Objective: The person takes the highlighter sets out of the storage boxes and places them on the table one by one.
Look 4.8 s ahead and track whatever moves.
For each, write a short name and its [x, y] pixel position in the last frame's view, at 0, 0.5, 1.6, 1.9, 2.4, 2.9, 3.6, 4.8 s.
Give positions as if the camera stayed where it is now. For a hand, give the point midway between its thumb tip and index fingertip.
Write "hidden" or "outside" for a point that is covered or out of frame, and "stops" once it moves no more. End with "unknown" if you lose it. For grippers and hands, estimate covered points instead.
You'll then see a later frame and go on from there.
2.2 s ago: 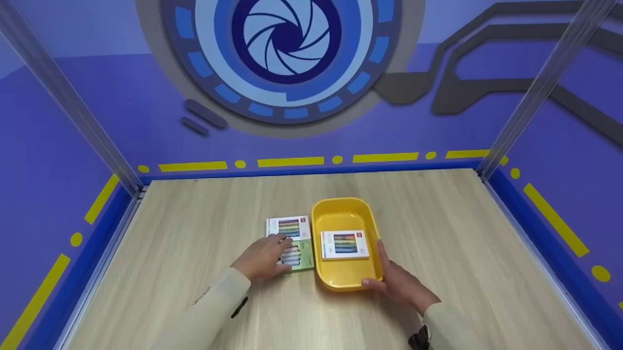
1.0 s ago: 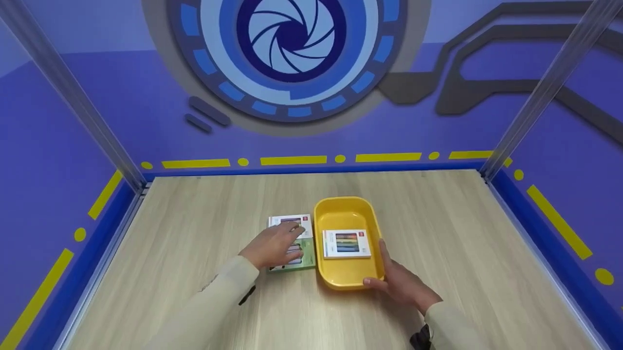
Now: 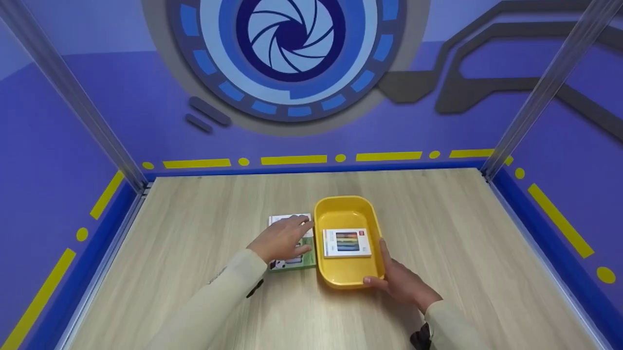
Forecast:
left hand: [318, 239] [321, 239] [329, 238] [333, 237] [338, 239] [341, 241] [346, 244] [349, 248]

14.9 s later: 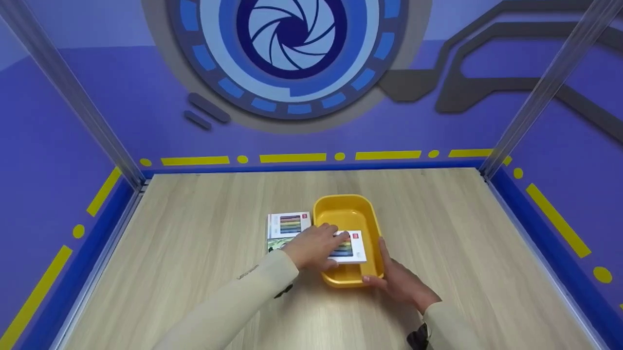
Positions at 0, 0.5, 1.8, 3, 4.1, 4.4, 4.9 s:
white highlighter set box: [340, 247] [336, 247] [328, 249] [311, 249] [281, 259] [281, 265] [290, 276]
left hand: [347, 253] [345, 256] [335, 258] [320, 256] [290, 267] [290, 271] [299, 281]

